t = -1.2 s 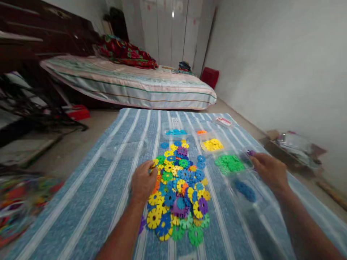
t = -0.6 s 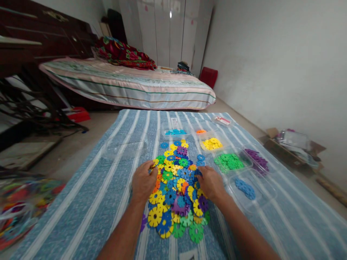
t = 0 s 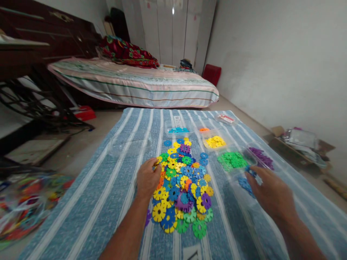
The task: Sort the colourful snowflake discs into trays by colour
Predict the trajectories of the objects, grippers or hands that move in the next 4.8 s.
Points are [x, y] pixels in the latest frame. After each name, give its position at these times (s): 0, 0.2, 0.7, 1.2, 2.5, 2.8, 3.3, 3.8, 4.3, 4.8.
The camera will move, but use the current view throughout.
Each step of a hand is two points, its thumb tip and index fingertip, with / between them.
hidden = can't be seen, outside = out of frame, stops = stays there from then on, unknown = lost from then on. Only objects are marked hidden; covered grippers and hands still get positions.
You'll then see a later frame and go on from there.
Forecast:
blue snowflake disc: hidden hidden hidden hidden [190, 173] [199, 171] hidden hidden hidden hidden
right hand: [247, 174]/[248, 169] [245, 182]/[246, 177] [199, 178]/[196, 168] [200, 179]/[197, 174] [190, 175]/[190, 175] [200, 173]/[201, 178] [260, 185]/[258, 185] [206, 202]/[202, 204] [196, 197]/[194, 189] [194, 196]/[191, 185]

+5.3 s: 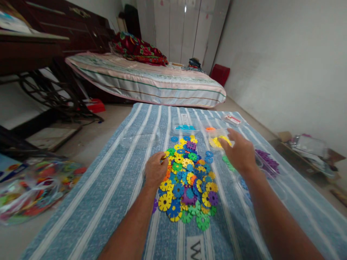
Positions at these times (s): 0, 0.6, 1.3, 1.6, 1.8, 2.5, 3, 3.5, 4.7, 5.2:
small yellow snowflake disc: hidden hidden hidden hidden hidden hidden [211, 187] [213, 189] [222, 158] hidden
right hand: [220, 140]/[225, 132] [217, 189]/[211, 188] [218, 190]/[213, 189] [219, 187]/[219, 193] [217, 178]/[216, 184] [214, 182]/[206, 179] [213, 189]/[207, 185] [216, 186]/[216, 191] [224, 154]/[223, 157] [213, 157]/[211, 158]

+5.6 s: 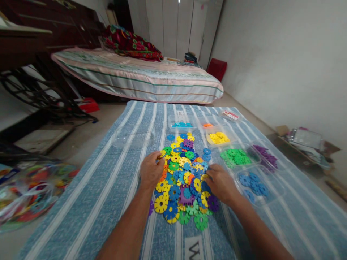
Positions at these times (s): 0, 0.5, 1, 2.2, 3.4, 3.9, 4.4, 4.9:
small yellow snowflake disc: [205, 178] [207, 178] [217, 145] hidden hidden hidden hidden hidden
right hand: [206, 177]/[207, 180] [212, 176]/[211, 179] [218, 146]/[217, 144] [215, 182]/[211, 186] unknown

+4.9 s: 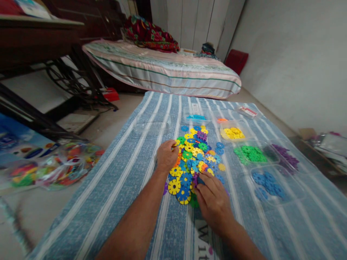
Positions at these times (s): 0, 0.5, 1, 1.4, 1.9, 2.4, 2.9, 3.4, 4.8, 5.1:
large purple square snowflake piece: [197, 182] [207, 185] [237, 175] [302, 145] [290, 159] [275, 176] [282, 164] [288, 154] hidden hidden
clear tray of blue discs: [269, 186] [269, 186] [269, 186] [269, 186] [269, 186] [269, 186] [269, 186] [269, 186] [266, 179] [265, 178]
right hand: [200, 190]/[195, 187] [217, 181]/[211, 181] [246, 177]/[243, 175] [308, 150]/[306, 150] [256, 175]/[251, 173] [229, 193]/[225, 189] [267, 174]/[268, 179] [288, 160]/[288, 163] [245, 180]/[249, 189] [245, 180]/[249, 187]

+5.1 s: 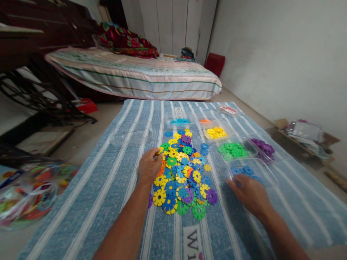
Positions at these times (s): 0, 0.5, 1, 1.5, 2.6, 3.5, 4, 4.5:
purple snowflake disc: [212, 196] [210, 194] [215, 189] hidden hidden hidden hidden hidden
blue snowflake disc: hidden hidden hidden hidden [206, 186] [204, 196] [206, 189] hidden
right hand: [230, 179]/[234, 185] [212, 201]/[207, 196] [224, 190]/[219, 191] [284, 145]/[282, 151] [210, 185]/[209, 188] [210, 203]/[209, 195] [209, 198]/[209, 187] [229, 191]/[230, 182]

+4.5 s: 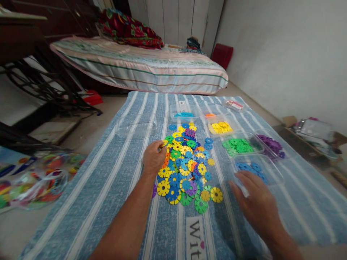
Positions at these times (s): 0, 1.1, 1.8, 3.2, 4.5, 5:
clear tray of blue discs: [252, 171] [250, 171] [241, 173] [244, 175] stops
small dark yellow snowflake disc: [205, 196] [205, 196] [205, 196] [205, 196] [223, 142] hidden
right hand: [233, 185]/[233, 176] [242, 186]/[239, 183] [236, 190]/[228, 181] [233, 139]/[232, 137] [224, 148]/[223, 147] [211, 152]/[209, 148]

